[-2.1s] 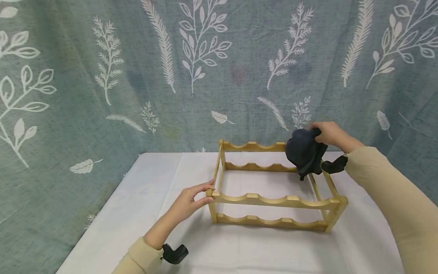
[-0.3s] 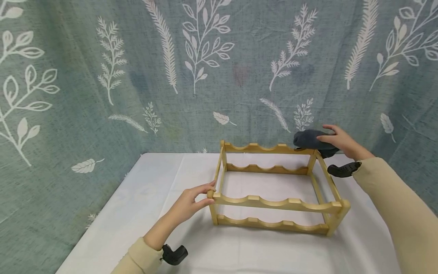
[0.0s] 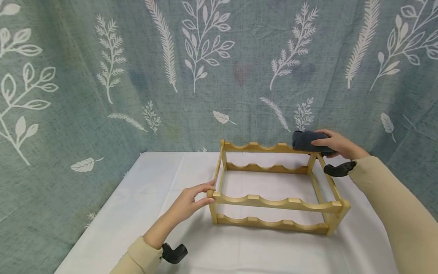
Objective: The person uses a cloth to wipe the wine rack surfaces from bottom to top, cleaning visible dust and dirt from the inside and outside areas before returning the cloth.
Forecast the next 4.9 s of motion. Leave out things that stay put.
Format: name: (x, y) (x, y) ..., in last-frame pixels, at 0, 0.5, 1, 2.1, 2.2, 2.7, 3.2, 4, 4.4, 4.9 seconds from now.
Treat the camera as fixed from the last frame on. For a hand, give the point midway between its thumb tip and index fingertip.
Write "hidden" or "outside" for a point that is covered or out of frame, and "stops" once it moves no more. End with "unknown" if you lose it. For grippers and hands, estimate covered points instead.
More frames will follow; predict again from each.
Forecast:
wooden wine rack: (273, 189) (261, 184) (253, 184) (259, 189) (260, 189) (261, 184) stops
dark blue cloth: (311, 142) (312, 150) (310, 164) (321, 191) (322, 194) (315, 199) (311, 198) (280, 233) (236, 243) (239, 242)
left hand: (208, 196) (196, 173) (186, 157) (219, 176) (219, 174) (219, 162) (203, 167) (213, 190) unknown
right hand: (305, 136) (305, 143) (301, 157) (311, 186) (311, 188) (303, 193) (301, 193) (277, 221) (228, 237) (234, 234)

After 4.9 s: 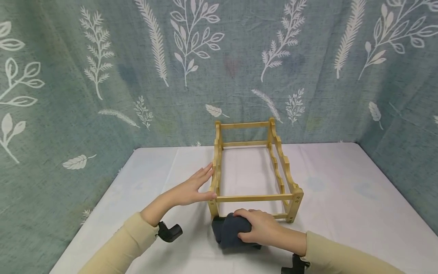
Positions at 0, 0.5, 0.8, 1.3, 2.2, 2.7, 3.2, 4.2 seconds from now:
dark blue cloth: (233, 232) (275, 234) (290, 234) (230, 237) (276, 232) (291, 222) (295, 219) (295, 212)
right hand: (227, 224) (271, 228) (282, 229) (226, 230) (272, 228) (287, 219) (290, 216) (291, 209)

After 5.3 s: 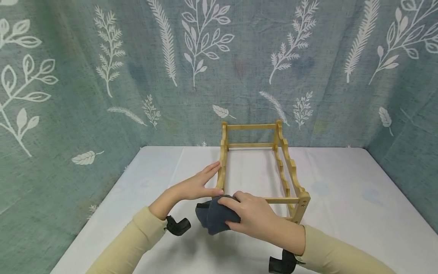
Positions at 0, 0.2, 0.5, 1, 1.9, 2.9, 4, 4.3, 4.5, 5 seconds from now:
dark blue cloth: (218, 214) (234, 213) (266, 213) (281, 216) (244, 215) (240, 215) (218, 222) (223, 230) (233, 215) (310, 177)
right hand: (216, 212) (232, 212) (263, 210) (276, 213) (241, 212) (238, 211) (215, 218) (219, 224) (232, 213) (306, 174)

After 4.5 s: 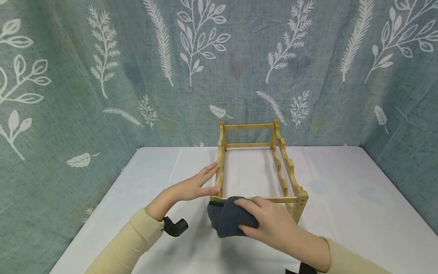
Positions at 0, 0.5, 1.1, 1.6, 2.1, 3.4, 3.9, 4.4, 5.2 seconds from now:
dark blue cloth: (231, 216) (308, 176) (267, 131) (236, 148) (242, 149) (240, 140) (233, 135) (275, 133) (235, 135)
right hand: (231, 214) (304, 173) (261, 128) (228, 145) (237, 145) (236, 139) (226, 135) (253, 129) (231, 133)

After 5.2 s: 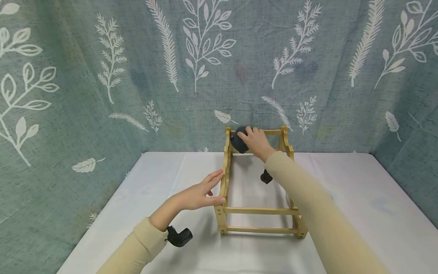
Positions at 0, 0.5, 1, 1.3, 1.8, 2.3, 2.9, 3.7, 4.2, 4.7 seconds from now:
wooden wine rack: (264, 182) (264, 182) (264, 182) (264, 182) (264, 182) (264, 182) (258, 191) (254, 187) (257, 181) (258, 182)
dark blue cloth: (240, 140) (273, 134) (238, 137) (268, 136) (288, 119) (282, 133) (307, 147) (326, 166) (332, 176) (323, 158)
left hand: (217, 184) (216, 184) (216, 186) (217, 185) (218, 185) (218, 187) (208, 179) (188, 164) (193, 152) (211, 193)
right hand: (236, 138) (268, 131) (233, 135) (261, 133) (283, 122) (280, 131) (304, 141) (321, 159) (328, 168) (322, 153)

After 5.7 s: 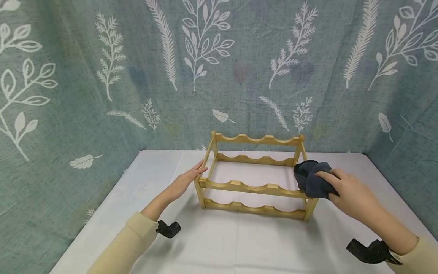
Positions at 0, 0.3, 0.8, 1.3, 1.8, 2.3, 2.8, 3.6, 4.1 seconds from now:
dark blue cloth: (314, 179) (314, 174) (258, 198) (207, 219) (247, 222) (302, 225) (225, 222) (258, 223) (300, 225)

